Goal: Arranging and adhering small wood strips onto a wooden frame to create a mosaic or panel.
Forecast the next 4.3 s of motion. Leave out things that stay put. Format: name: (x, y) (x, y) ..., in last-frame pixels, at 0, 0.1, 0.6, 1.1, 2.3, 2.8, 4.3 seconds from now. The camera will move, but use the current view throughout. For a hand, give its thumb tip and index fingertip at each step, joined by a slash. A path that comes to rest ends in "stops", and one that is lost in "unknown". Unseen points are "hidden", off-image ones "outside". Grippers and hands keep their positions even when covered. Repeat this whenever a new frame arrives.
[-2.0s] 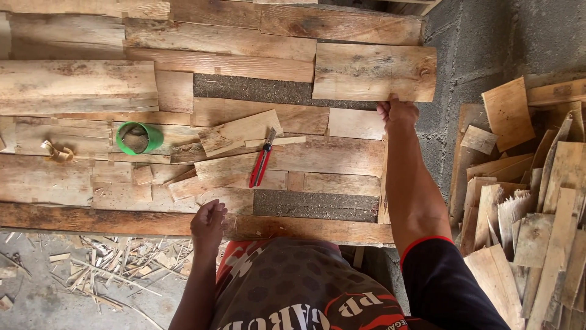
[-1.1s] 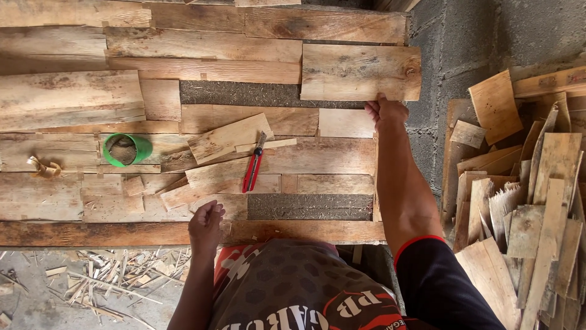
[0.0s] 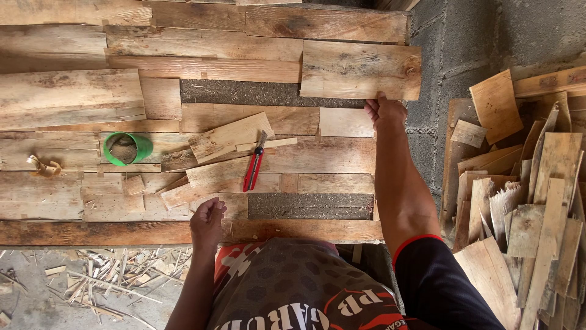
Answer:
wide wood sheet with round knot: (361, 71) (360, 70) (356, 72) (357, 70) (357, 70) (357, 70) (323, 52)
red utility knife: (255, 164) (255, 164) (255, 164) (255, 164) (276, 154) (297, 169) (369, 193)
left hand: (219, 204)/(219, 199) (219, 204)/(219, 199) (219, 203)/(218, 198) (184, 202)/(182, 200) (237, 160)/(236, 156) (294, 93)/(295, 89) (248, 2)/(248, 11)
right hand: (382, 93)/(380, 97) (381, 92)/(378, 97) (375, 93)/(372, 102) (361, 109)/(362, 111) (267, 179)/(268, 166) (301, 193)/(303, 185) (347, 185)/(349, 186)

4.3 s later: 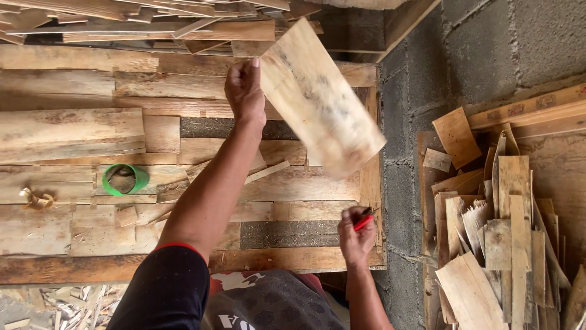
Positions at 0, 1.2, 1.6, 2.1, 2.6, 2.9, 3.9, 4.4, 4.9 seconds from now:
wide wood sheet with round knot: (319, 96) (310, 144) (314, 129) (311, 111) stops
red utility knife: (364, 220) (372, 174) (379, 145) (374, 124) stops
left hand: (257, 60)/(257, 66) (254, 149)/(250, 142) (260, 137)/(255, 125) (263, 120)/(256, 109) stops
right hand: (344, 213)/(345, 215) (358, 166)/(365, 162) (365, 147)/(369, 142) (364, 127)/(368, 129) (359, 127)/(363, 129) stops

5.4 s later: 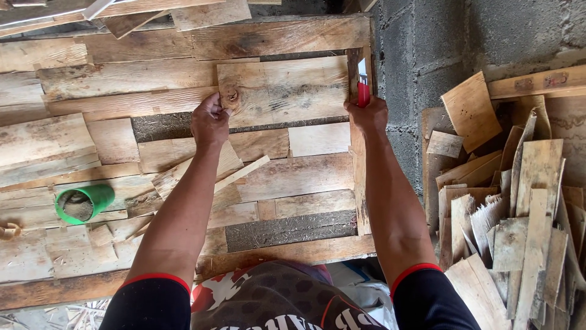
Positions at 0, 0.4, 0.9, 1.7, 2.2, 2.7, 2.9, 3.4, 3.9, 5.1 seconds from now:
wide wood sheet with round knot: (284, 92) (283, 92) (283, 90) (281, 92) (280, 93) (280, 105) (266, 131) (224, 225) (220, 255) (214, 265)
red utility knife: (363, 91) (361, 92) (362, 91) (359, 92) (358, 94) (361, 97) (352, 108) (311, 194) (303, 205) (289, 313)
left hand: (230, 111)/(220, 94) (226, 113)/(220, 80) (244, 118)/(243, 83) (245, 115)/(239, 84) (220, 108)/(219, 90) (236, 119)/(235, 111) (220, 147)/(220, 145) (179, 222)/(179, 208) (178, 253)/(175, 237) (116, 261)/(136, 249)
right hand: (344, 105)/(355, 105) (343, 105)/(355, 105) (343, 104)/(353, 104) (342, 105)/(352, 105) (342, 104)/(350, 105) (347, 104)/(351, 102) (340, 111)/(340, 104) (299, 185)/(297, 171) (292, 204)/(290, 186) (287, 279)/(296, 256)

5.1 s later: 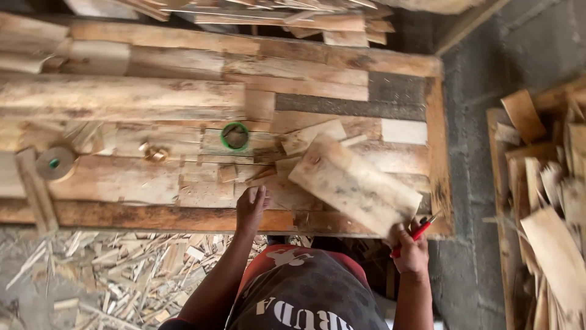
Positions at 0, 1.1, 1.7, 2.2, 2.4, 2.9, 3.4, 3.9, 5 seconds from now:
wide wood sheet with round knot: (355, 186) outside outside stops
red utility knife: (417, 234) (577, 318) (550, 301) (363, 184) (361, 186) (377, 181) stops
left hand: (261, 186)/(266, 190) (279, 206)/(275, 205) (292, 209)/(285, 206) (343, 216)/(336, 210) (322, 222)/(316, 215) (337, 231)/(333, 223) (434, 232)/(432, 217) (514, 258)/(520, 242) (501, 201)/(491, 206)
right hand: (399, 226)/(403, 211) (572, 296)/(583, 299) (540, 283)/(556, 288) (358, 196)/(368, 184) (360, 198)/(367, 185) (510, 229)/(532, 227) outside outside outside

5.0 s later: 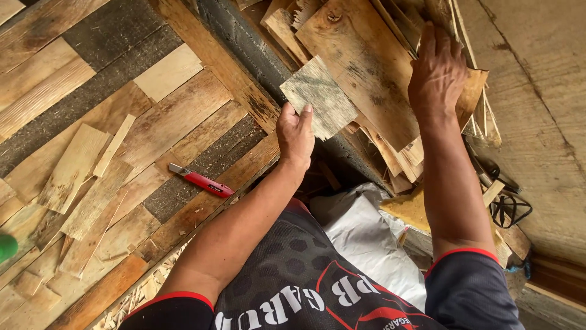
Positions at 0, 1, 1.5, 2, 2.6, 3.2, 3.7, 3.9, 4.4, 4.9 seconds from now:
grey weathered square wood piece: (319, 97) (331, 111) stops
tan rectangular wood piece: hidden (428, 33) (375, 44) (343, 55) (343, 55) (343, 55) (343, 55) (343, 55) (343, 55) hidden
pale wood piece with dark knot: hidden hidden hidden hidden hidden (383, 18) (326, 44) stops
short brown wood piece: hidden hidden hidden hidden hidden hidden (364, 45) (360, 42) (342, 40) (360, 45)
left hand: (308, 103)/(305, 116) (321, 111)/(314, 122) (321, 112)/(318, 121) (323, 112)/(316, 123) (322, 114)/(318, 123) (326, 113)/(324, 113) (324, 112)/(321, 121) (319, 113)/(307, 111) (319, 114)/(319, 117) (320, 114)/(319, 121)
right hand: (430, 54)/(431, 24) (479, 23)/(468, 20) (361, 89)/(359, 82) (412, 58)/(417, 50) (421, 44)/(433, 40) (419, 34)/(417, 41) (387, 86)/(403, 52) (375, 92)/(389, 45) (388, 56)/(388, 56) (386, 113)/(405, 63)

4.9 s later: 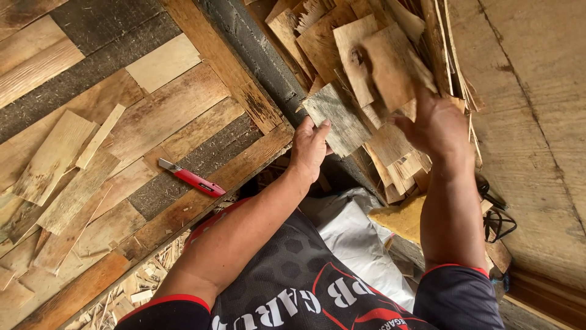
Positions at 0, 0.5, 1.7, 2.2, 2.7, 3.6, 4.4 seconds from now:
grey weathered square wood piece: (336, 120) (334, 119) (332, 117) (330, 118) (336, 118) (338, 115) (312, 119)
short brown wood piece: (391, 67) (379, 59) stops
bunch of thin wood slats: hidden (445, 33) (489, 66) hidden hidden hidden hidden
long thin wood slat: hidden hidden hidden hidden hidden (424, 34) (495, 82)
left hand: (327, 121)/(326, 127) (325, 120)/(324, 124) (323, 120)/(320, 125) (322, 120)/(320, 125) (328, 121)/(327, 125) (336, 116)/(336, 124) (302, 119)/(303, 133)
right hand: (395, 124)/(419, 74) (434, 67)/(452, 32) (503, 57)/(528, 7) unknown

